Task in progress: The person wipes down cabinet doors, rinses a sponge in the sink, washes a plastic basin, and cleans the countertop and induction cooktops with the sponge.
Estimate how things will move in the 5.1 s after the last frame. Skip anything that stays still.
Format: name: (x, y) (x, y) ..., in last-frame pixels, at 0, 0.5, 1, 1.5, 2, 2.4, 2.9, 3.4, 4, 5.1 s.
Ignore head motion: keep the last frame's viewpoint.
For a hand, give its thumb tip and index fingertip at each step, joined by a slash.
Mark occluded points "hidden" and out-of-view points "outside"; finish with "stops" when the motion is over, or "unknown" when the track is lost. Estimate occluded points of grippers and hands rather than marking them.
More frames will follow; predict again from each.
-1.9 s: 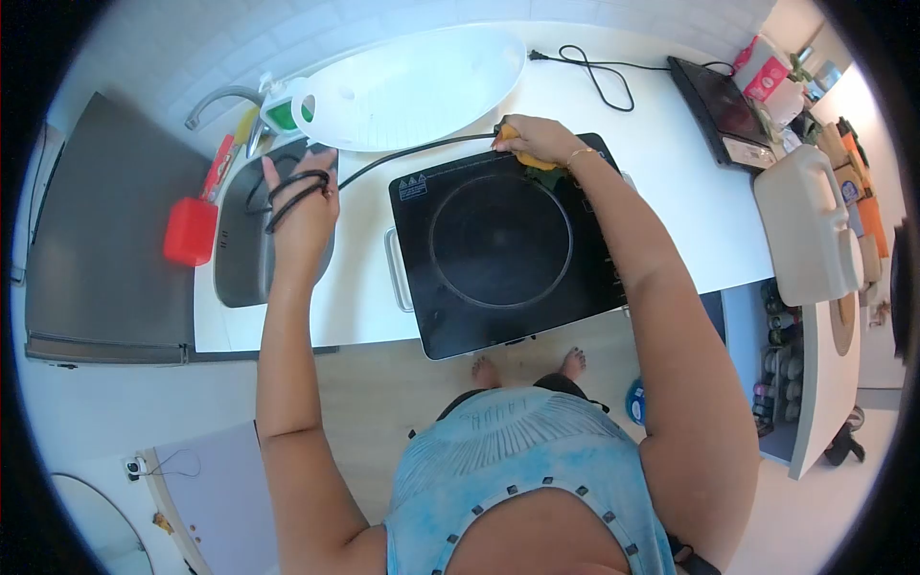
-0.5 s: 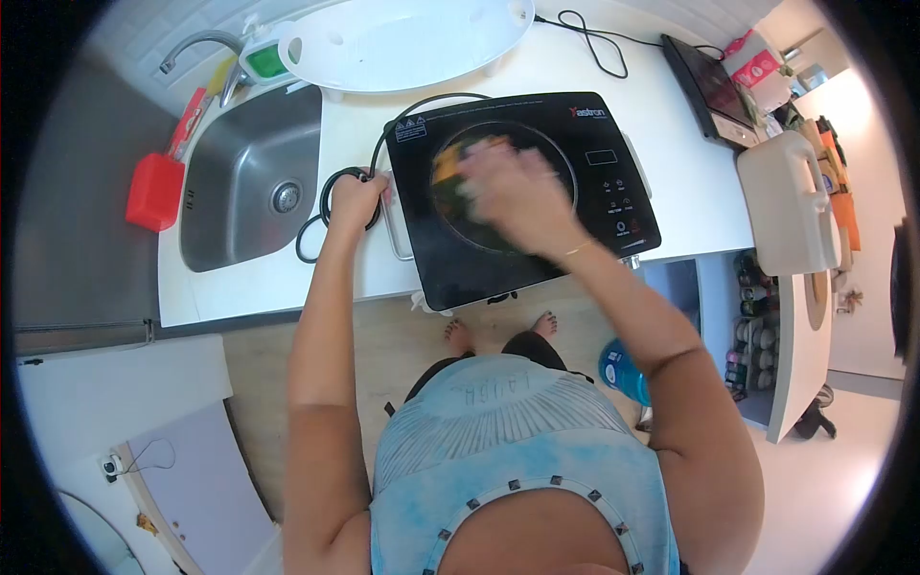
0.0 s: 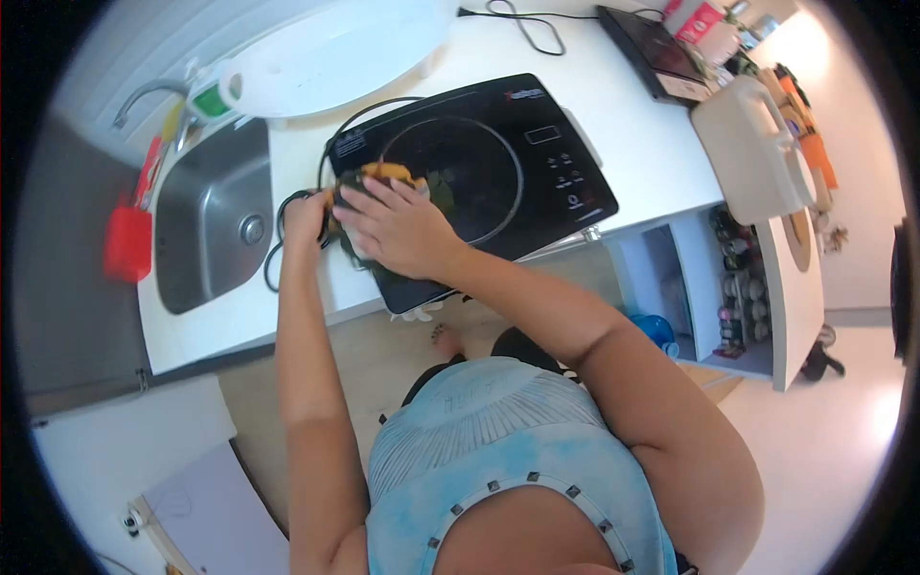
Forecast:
yellow and green cleaning cloth: (388, 201) (412, 151) (576, 173) (520, 186) (519, 95) (577, 172) (659, 203) (379, 298) (371, 221) (391, 231)
black power cord of the Astron cooktop: (295, 221) (294, 223) (300, 219) (297, 220) (303, 215) (301, 216) (305, 211) (311, 207) stops
left hand: (330, 189)/(332, 194) (332, 183)/(334, 192) (335, 184)/(337, 192) (335, 184)/(335, 193) (331, 187)/(334, 197) (327, 185)/(331, 195) (337, 176)/(340, 185) (348, 175)/(349, 182) (344, 174)/(350, 183) (342, 170)/(348, 173)
right hand: (372, 217)/(356, 190) (399, 167)/(392, 136) (569, 173)/(571, 145) (513, 195)/(519, 159) (519, 78)/(528, 77) (584, 166)/(590, 144) (651, 202)/(658, 191) (370, 311)/(355, 290) (384, 235)/(362, 215) (379, 263)/(351, 251)

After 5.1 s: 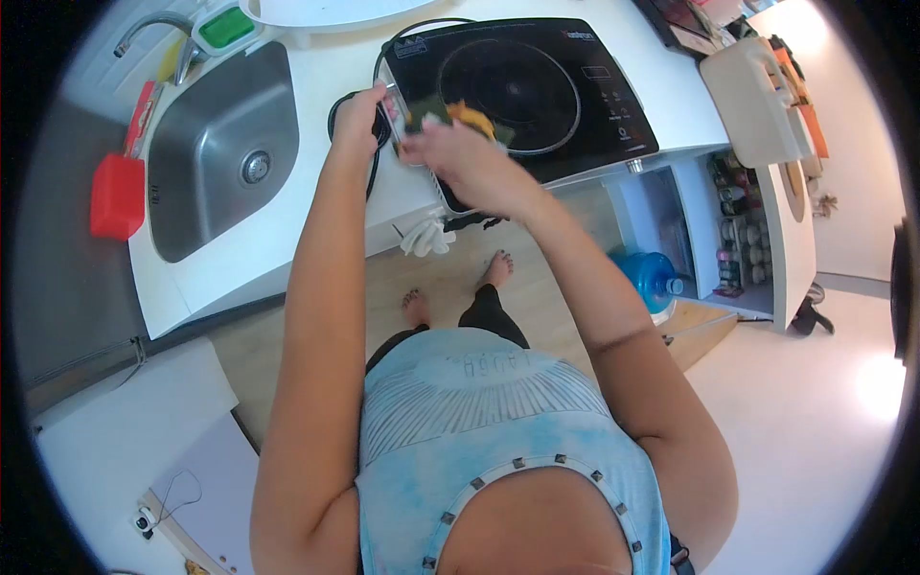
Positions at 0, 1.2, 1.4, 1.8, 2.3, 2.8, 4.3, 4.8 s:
yellow and green cleaning cloth: (457, 126) (454, 246) (411, 265) (456, 259) (538, 234) (627, 200) (491, 259) (546, 230)
black power cord of the Astron cooktop: (352, 121) (361, 120) (364, 114) (364, 115) (365, 123) (353, 128) (317, 133) (362, 54)
left hand: (383, 80)/(388, 84) (388, 77)/(392, 81) (388, 79)/(391, 81) (388, 78)/(393, 82) (384, 79)/(389, 85) (379, 79)/(384, 86) (341, 89)/(338, 94) (424, 23)/(408, 34)
right hand: (442, 160)/(411, 147) (448, 239)/(459, 209) (417, 276)/(396, 251) (455, 259)/(444, 231) (559, 219)/(561, 199) (640, 196)/(654, 180) (498, 245)/(494, 225) (564, 175)/(566, 136)

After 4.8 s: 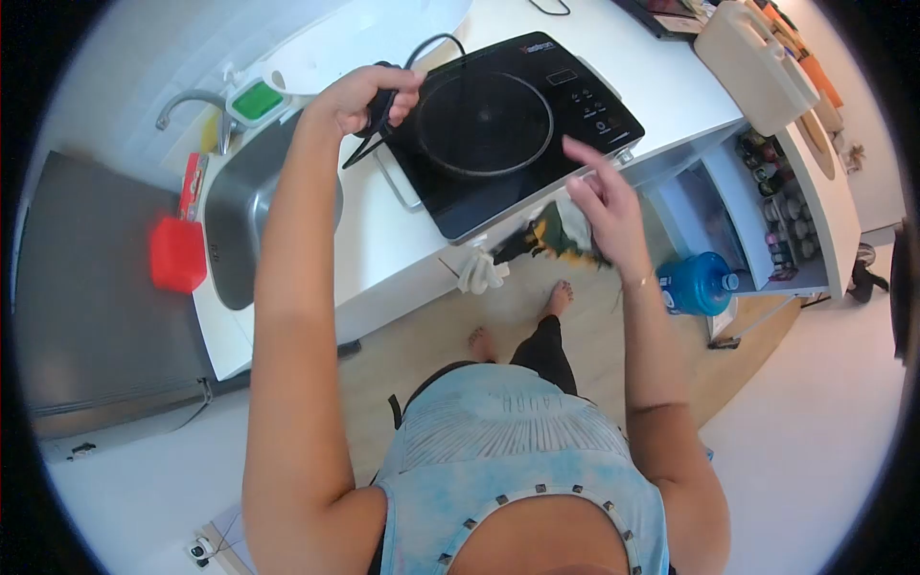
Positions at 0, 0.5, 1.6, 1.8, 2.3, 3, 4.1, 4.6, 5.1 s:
yellow and green cleaning cloth: (566, 233) hidden (672, 125) (681, 113) (625, 102) (563, 31) (755, 171) (765, 182) (773, 175)
black power cord of the Astron cooktop: (377, 109) (414, 110) (380, 151) (367, 182) (340, 211) stops
large beige plastic jug: (756, 68) (756, 68) (756, 68) (756, 68) (756, 68) (756, 68) (755, 69) (779, 78) (810, 112)
left hand: (420, 73)/(410, 85) (432, 128)/(434, 126) (357, 124)/(353, 106) (344, 125)/(344, 112) (297, 221)/(276, 217) outside (722, 0)/(717, 7) (761, 19)/(752, 7) (801, 54)/(802, 48)
right hand: (571, 179)/(565, 143) (461, 87)/(428, 62) (693, 83)/(672, 86) (695, 80)/(676, 82) (636, 98)/(628, 78) (565, 37)/(561, 21) (764, 143)/(747, 143) (781, 156)/(773, 154) (791, 157)/(785, 159)

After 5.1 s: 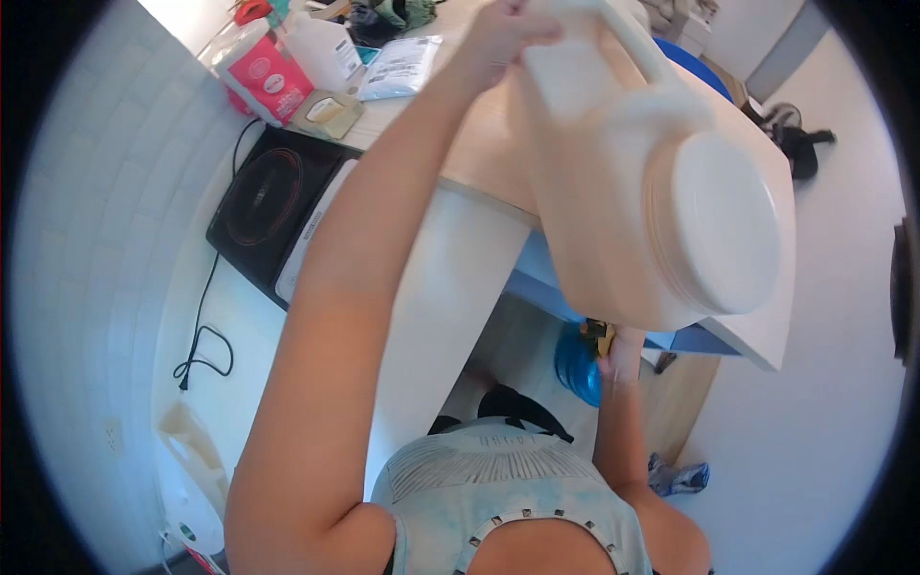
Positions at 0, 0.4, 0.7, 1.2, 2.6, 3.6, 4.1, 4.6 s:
yellow and green cleaning cloth: (597, 336) (605, 326) (458, 283) (401, 269) (429, 299) (427, 274) stops
large beige plastic jug: (640, 172) (627, 149) (624, 158) stops
black Tough Mama cooktop with silver panel: (276, 204) (276, 204) (281, 218) (266, 264) (291, 356) (290, 379) (199, 426) (160, 508)
black power cord of the Tough Mama cooktop: (203, 346) (203, 346) (203, 346) (203, 346) (203, 346) (203, 346) (63, 361) hidden
left hand: (557, 30)/outside (536, 48)/(514, 13) (246, 263)/(240, 275) (284, 315)/(303, 322) (240, 395)/(263, 393) (260, 427)/(275, 419) (231, 512)/(225, 476) (217, 548)/(198, 515)
right hand: (621, 296)/(615, 286) (622, 298)/(614, 288) (429, 260)/(436, 246) (368, 234)/(377, 227) (401, 347)/(415, 310) (325, 312)/(309, 307) (144, 310)/(128, 298) (210, 350)/(186, 334)

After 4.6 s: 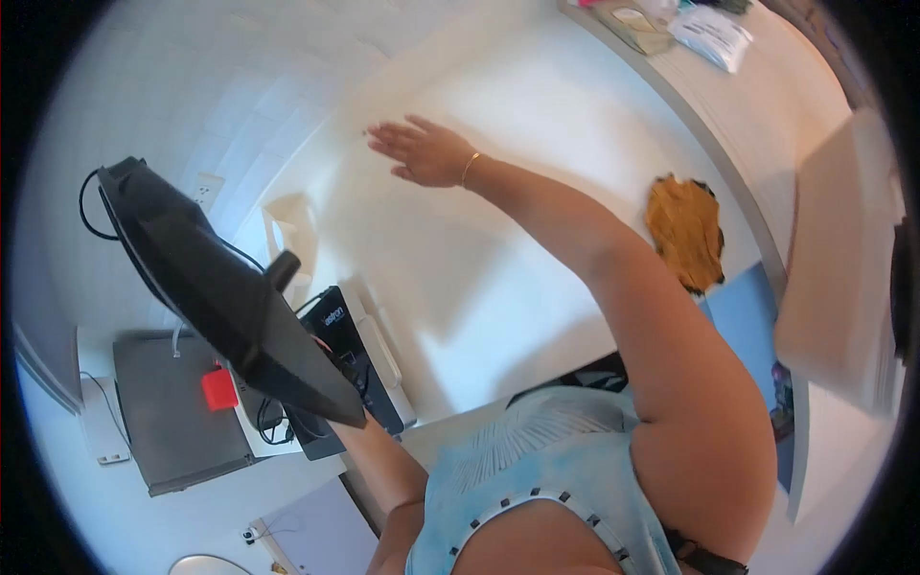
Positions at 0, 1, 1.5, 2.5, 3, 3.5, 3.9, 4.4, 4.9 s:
black Tough Mama cooktop with silver panel: (223, 295) (214, 279) (311, 233) (329, 231) (363, 219) (475, 223) (480, 230) (489, 245) (487, 252)
black power cord of the Tough Mama cooktop: (86, 206) (85, 252) (109, 136) (105, 143) (128, 105) (355, 332) (352, 281) (360, 270) (362, 280)
left hand: (265, 367)/(268, 323) (239, 359)/(236, 326) (274, 345)/(281, 300) (291, 351)/(295, 312) (302, 342)/(307, 305) (392, 307)/(407, 280) (421, 291)/(420, 263) (424, 283)/(425, 265) (405, 277)/(408, 288)
right hand: (393, 162)/(373, 133) (364, 162)/(359, 142) (627, 143)/(632, 126) (594, 86)/(622, 63) (602, 86)/(625, 69) (611, 98)/(620, 80) (599, 89)/(604, 77) (644, 198)/(651, 167) (666, 219)/(663, 198)

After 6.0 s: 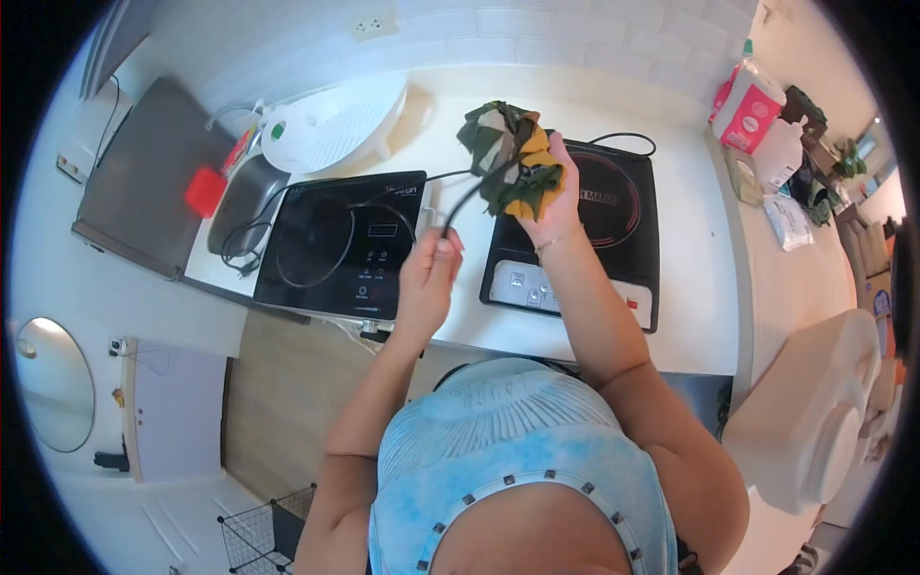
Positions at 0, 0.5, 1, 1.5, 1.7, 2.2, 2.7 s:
yellow and green cleaning cloth: (512, 161) (534, 177) (560, 151) (384, 268) (423, 171) (335, 63) (395, 22)
black power cord of the Tough Mama cooktop: (467, 198) (467, 145) (516, 273) (296, 250) (301, 215) (311, 118) (422, 196)
left hand: (446, 236)/(458, 248) (452, 186)/(463, 194) (465, 174)/(460, 134) unknown
right hand: (565, 125)/(522, 109) (590, 151)/(552, 132) (567, 96)/(546, 113) (399, 265)/(400, 238) (424, 173)/(415, 167) (343, 46)/(334, 48) (405, 22)/(407, 16)

